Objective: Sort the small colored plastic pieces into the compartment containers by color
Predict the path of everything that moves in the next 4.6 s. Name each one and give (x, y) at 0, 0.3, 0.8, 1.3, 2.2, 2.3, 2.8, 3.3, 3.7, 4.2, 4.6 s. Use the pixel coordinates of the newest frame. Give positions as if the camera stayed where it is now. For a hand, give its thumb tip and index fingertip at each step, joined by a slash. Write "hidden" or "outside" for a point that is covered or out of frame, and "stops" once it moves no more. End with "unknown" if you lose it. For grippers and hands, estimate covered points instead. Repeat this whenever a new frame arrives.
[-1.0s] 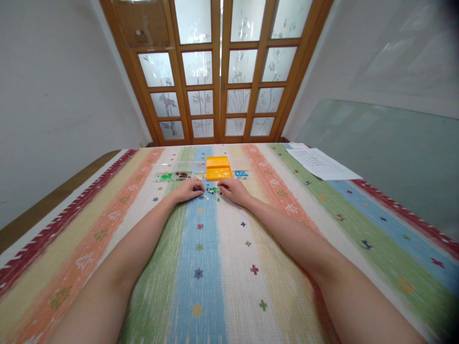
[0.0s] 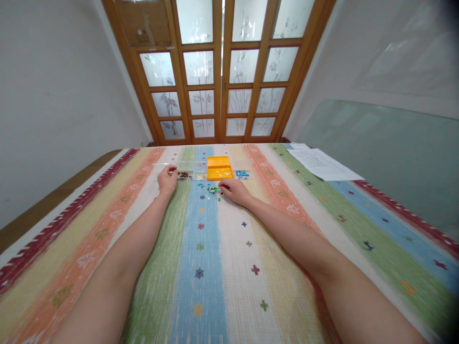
small green plastic piece: hidden hidden hidden hidden hidden hidden hidden (215, 189) (214, 189) (182, 171) (166, 170)
left hand: (176, 171)/(176, 169) (175, 172)/(177, 169) (173, 171)/(175, 166) (194, 181)/(197, 180) (198, 186)/(199, 186) (198, 185)/(199, 185) (201, 186)/(202, 186) (215, 189)/(215, 189) (215, 190)/(215, 190) (183, 173)/(184, 172) (166, 170)/(165, 170)
right hand: (221, 188)/(219, 189) (221, 188)/(219, 189) (221, 188)/(219, 190) (221, 188)/(218, 189) (225, 186)/(222, 187) (225, 186)/(222, 188) (223, 188)/(221, 189) (219, 189)/(218, 190) (219, 189)/(218, 190) (220, 189)/(218, 190) (214, 196)/(210, 193)

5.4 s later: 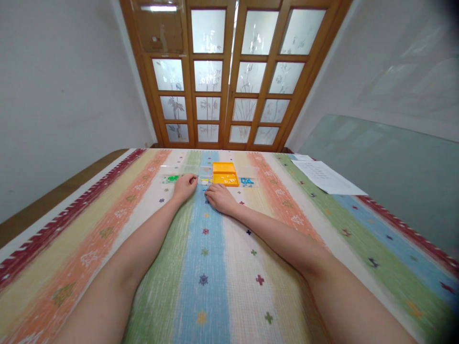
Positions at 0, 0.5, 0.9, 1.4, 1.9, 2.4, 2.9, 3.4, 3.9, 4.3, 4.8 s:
small blue plastic piece: (207, 195) (239, 176) hidden hidden hidden hidden hidden hidden hidden hidden hidden
small blue plastic piece: hidden hidden hidden hidden hidden (213, 191) (241, 171) hidden hidden hidden hidden
left hand: (197, 180)/(198, 181) (202, 185)/(203, 186) (204, 190)/(206, 189) (208, 191)/(210, 191) (207, 192)/(211, 192) (207, 191)/(211, 192) (207, 191)/(211, 192) (207, 192)/(210, 192) (208, 193)/(211, 192) (218, 197)/(223, 194) (219, 200)/(223, 200)
right hand: (206, 198)/(205, 198) (240, 178)/(235, 179) (244, 179)/(240, 177) (225, 190)/(223, 191) (218, 195)/(214, 191) (216, 194)/(211, 194) (243, 173)/(237, 173) (245, 176)/(243, 179) (225, 191)/(221, 190) (226, 192)/(225, 193) (228, 189)/(227, 191)

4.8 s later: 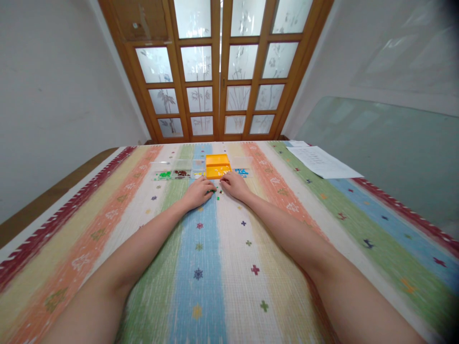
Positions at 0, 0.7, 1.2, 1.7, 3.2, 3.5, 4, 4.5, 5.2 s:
small green plastic piece: hidden (213, 188) (171, 169) (168, 169) hidden hidden hidden hidden hidden
small brown plastic piece: hidden hidden hidden hidden (204, 185) (194, 178) (179, 172) hidden hidden
left hand: (214, 193)/(218, 193) (212, 191)/(214, 191) (171, 170)/(172, 169) (167, 169)/(168, 171) (203, 186)/(205, 187) (193, 179)/(195, 178) (179, 173)/(179, 174) (184, 175)/(185, 175) (200, 183)/(201, 183)
right hand: (222, 181)/(221, 184) (223, 182)/(221, 184) (222, 183)/(221, 185) (222, 183)/(220, 185) (219, 186)/(217, 187) (219, 185)/(217, 187) (215, 187)/(213, 188) (209, 196)/(205, 194) (216, 184)/(215, 185)

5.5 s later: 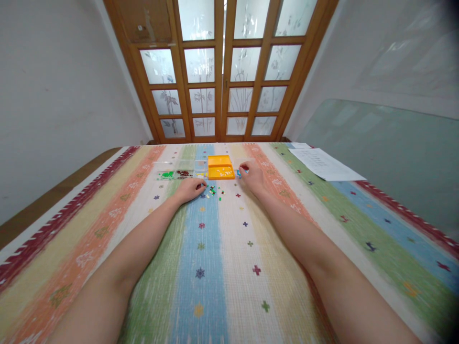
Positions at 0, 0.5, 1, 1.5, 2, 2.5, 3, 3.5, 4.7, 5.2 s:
small white plastic piece: hidden hidden (223, 190) (225, 177) hidden hidden hidden hidden hidden hidden
small white plastic piece: hidden hidden hidden hidden hidden hidden (215, 187) (221, 178) hidden hidden
right hand: (241, 169)/(239, 169) (228, 184)/(225, 185) (227, 192)/(227, 192) (227, 180)/(226, 180) (225, 178)/(221, 175) (215, 188)/(214, 188) (217, 187)/(216, 188) (223, 181)/(221, 181) (213, 193)/(211, 192) (215, 195)/(212, 195)

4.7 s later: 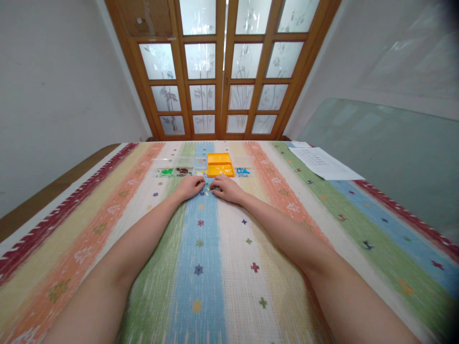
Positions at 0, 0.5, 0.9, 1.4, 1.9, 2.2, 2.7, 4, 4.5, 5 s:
small white plastic piece: hidden hidden (210, 191) (225, 172) hidden hidden hidden hidden hidden hidden
small blue plastic piece: hidden hidden hidden hidden hidden hidden hidden (212, 186) (233, 169) hidden
right hand: (213, 191)/(210, 190) (214, 193)/(211, 193) (212, 192)/(211, 193) (226, 174)/(224, 173) (227, 174)/(221, 172) (213, 189)/(210, 190) (212, 191)/(210, 190) (213, 187)/(213, 188) (234, 170)/(232, 171) (224, 178)/(222, 179)

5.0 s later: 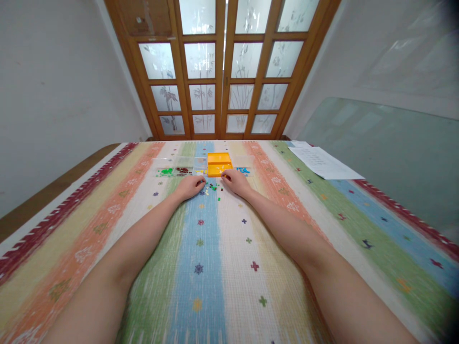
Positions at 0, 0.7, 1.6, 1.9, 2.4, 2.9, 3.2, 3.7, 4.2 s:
small brown plastic piece: hidden hidden (207, 183) (204, 179) (183, 169) hidden hidden hidden hidden
small green plastic piece: hidden hidden hidden hidden (203, 183) (203, 183) (204, 182) (198, 177) (170, 167)
left hand: (205, 184)/(206, 185) (207, 187)/(211, 185) (205, 186)/(207, 185) (203, 183)/(205, 182) (182, 169)/(184, 168) (197, 178)/(200, 176) (204, 183)/(205, 181) (198, 178)/(198, 178) (171, 167)/(171, 169)

